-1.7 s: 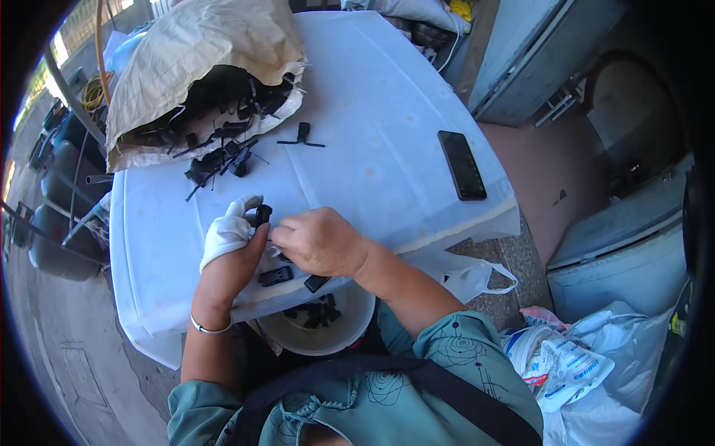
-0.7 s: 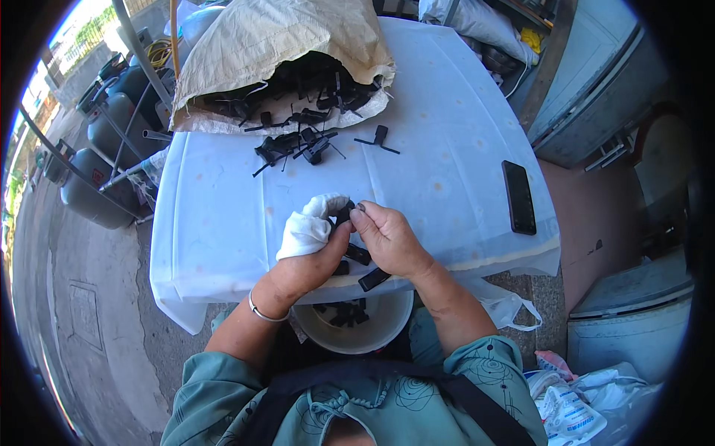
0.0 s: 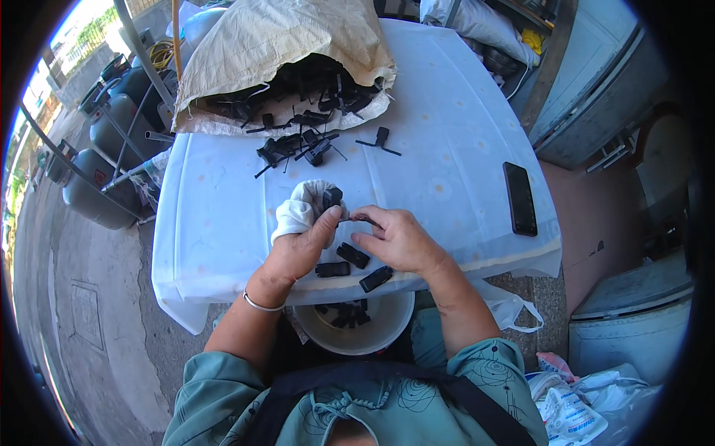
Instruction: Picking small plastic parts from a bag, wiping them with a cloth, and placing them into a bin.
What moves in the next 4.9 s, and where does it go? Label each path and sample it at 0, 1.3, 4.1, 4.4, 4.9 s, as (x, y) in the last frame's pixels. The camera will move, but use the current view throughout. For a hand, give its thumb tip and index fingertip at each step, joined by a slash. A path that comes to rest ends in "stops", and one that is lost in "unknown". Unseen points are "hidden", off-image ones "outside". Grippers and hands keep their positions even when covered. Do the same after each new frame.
black plastic part: (332, 198) (348, 224) (363, 256) stops
bunch of black plastic parts: (307, 84) (307, 84) (337, 121) (358, 134) (363, 138)
left hand: (337, 209)/(333, 188) (351, 236)/(359, 220) (331, 90)/(321, 84) (357, 113)/(339, 104) (315, 138)/(320, 128)
right hand: (356, 225)/(360, 225) (354, 227)/(360, 234) (501, 201)/(502, 198) (510, 206)/(511, 210) (423, 201)/(425, 199)

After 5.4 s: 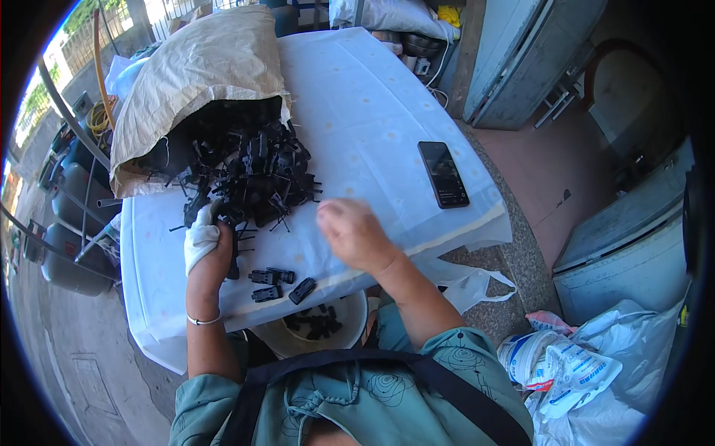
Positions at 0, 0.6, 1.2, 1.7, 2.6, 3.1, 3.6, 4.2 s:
black plastic part: (303, 291) (303, 291) (303, 291) (279, 316) hidden hidden hidden hidden
black plastic part: hidden hidden hidden hidden (254, 241) (261, 261) (286, 256) (284, 253)
left hand: (221, 221)/(221, 203) (222, 226)/(219, 210) (217, 233)/(212, 213) (223, 232)/(215, 218) (227, 250)/(227, 242) (244, 245)/(262, 239) (289, 267)/(286, 242) (286, 267)/(283, 245)
right hand: (326, 224)/(327, 219) (385, 179)/(389, 175) (289, 245)/(287, 244) (278, 294)/(275, 294) (271, 250)/(277, 242) (276, 263)/(261, 245) (289, 239)/(300, 238) (445, 182)/(447, 172)

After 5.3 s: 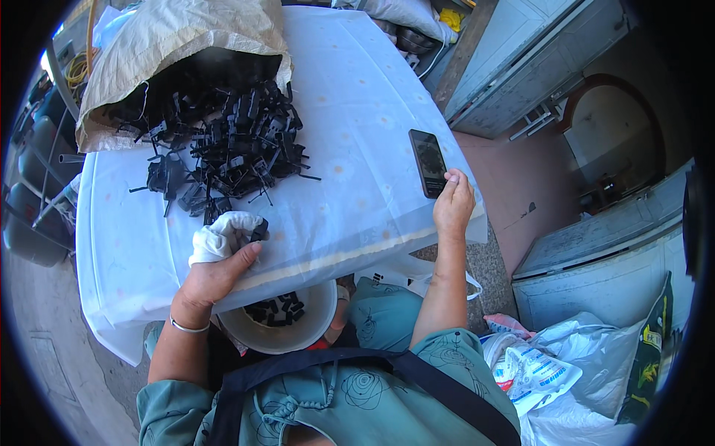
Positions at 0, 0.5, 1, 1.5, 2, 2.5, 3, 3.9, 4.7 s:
black plastic part: (258, 231) (250, 227) (255, 225) (255, 230) (240, 219) (246, 233) (247, 234) (250, 235) (290, 328)
left hand: (258, 248)/(258, 223) (253, 243)/(251, 219) (266, 234)/(261, 211) (259, 239)/(254, 215) (242, 227)/(240, 195) (255, 240)/(261, 221) (256, 244)/(260, 223) (256, 245)/(261, 223) (270, 263)/(273, 243)
right hand: (454, 176)/(451, 171) (429, 169)/(422, 164) (272, 228)/(274, 235) (266, 226)/(273, 233) (269, 238)/(271, 230) (267, 233)/(275, 239) (260, 237)/(271, 240) (260, 236)/(269, 250) (295, 201)/(291, 185)

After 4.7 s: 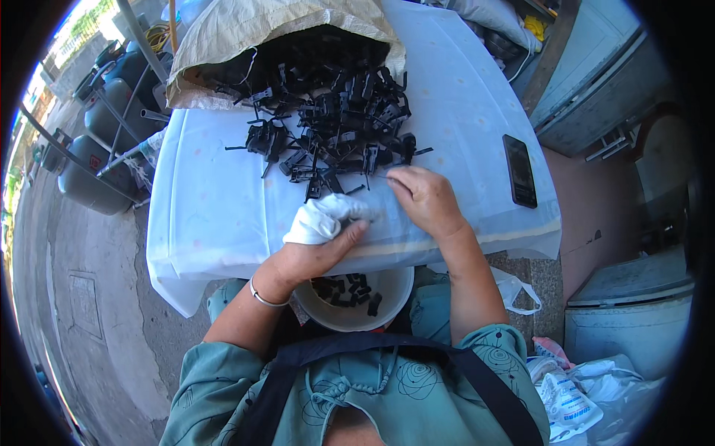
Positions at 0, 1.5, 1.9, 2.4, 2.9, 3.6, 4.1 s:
black plastic part: hidden (366, 199) (365, 199) (332, 182) (354, 217) (352, 216) (350, 221)
left hand: (369, 237)/(375, 219) (366, 213)/(364, 187) (360, 209)/(360, 180) (339, 193)/(340, 161) (357, 231)/(367, 207) (357, 228)/(366, 209) (354, 236)/(364, 216)
right hand: (395, 184)/(394, 168) (373, 201)/(380, 215) (369, 203)/(373, 210) (373, 210)/(371, 197) (358, 220)/(371, 214) (361, 221)/(369, 230) (358, 225)/(364, 239)

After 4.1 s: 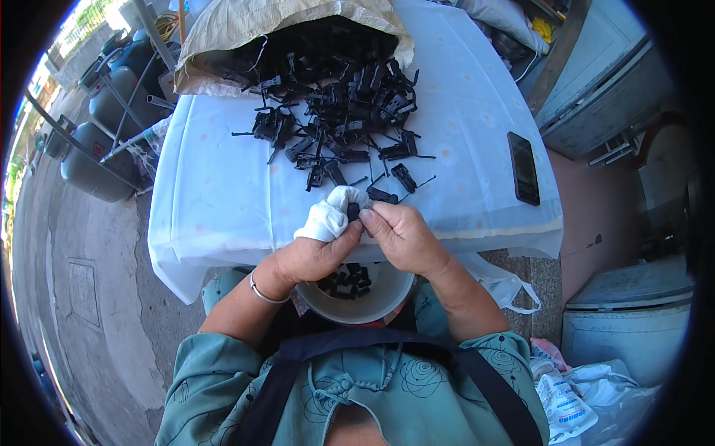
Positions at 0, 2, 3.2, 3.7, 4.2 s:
black plastic part: (382, 196) (359, 199) (353, 206) hidden hidden
black plastic part: (403, 177) (403, 177) (403, 177) (388, 172) (358, 198)
left hand: (357, 225)/(368, 206) (359, 213)/(359, 188) (359, 220)/(364, 202) (369, 231)/(372, 222) (362, 212)/(359, 181)
right hand: (362, 215)/(367, 230) (362, 205)/(369, 217) (361, 212)/(374, 221) (422, 192)/(423, 181) (380, 236)/(373, 226)

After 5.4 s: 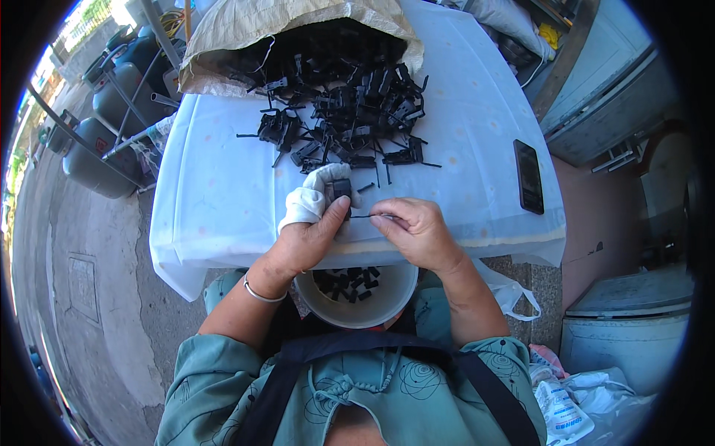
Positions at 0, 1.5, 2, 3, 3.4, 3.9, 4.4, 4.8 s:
black plastic part: hidden (353, 180) (389, 171) (363, 204) (360, 207) (347, 201) (355, 212) (353, 222)
left hand: (350, 201)/(349, 175) (334, 211)/(338, 206) (319, 179)/(330, 176) (363, 224)/(364, 195) (361, 221)/(362, 195) (351, 210)/(354, 182) (359, 222)/(365, 202) (360, 232)/(363, 207)
right hand: (373, 222)/(370, 206) (381, 199)/(379, 189) (422, 184)/(421, 185) (377, 207)/(384, 216) (365, 211)/(374, 222) (372, 220)/(374, 212) (365, 214)/(372, 221) (373, 207)/(384, 214)

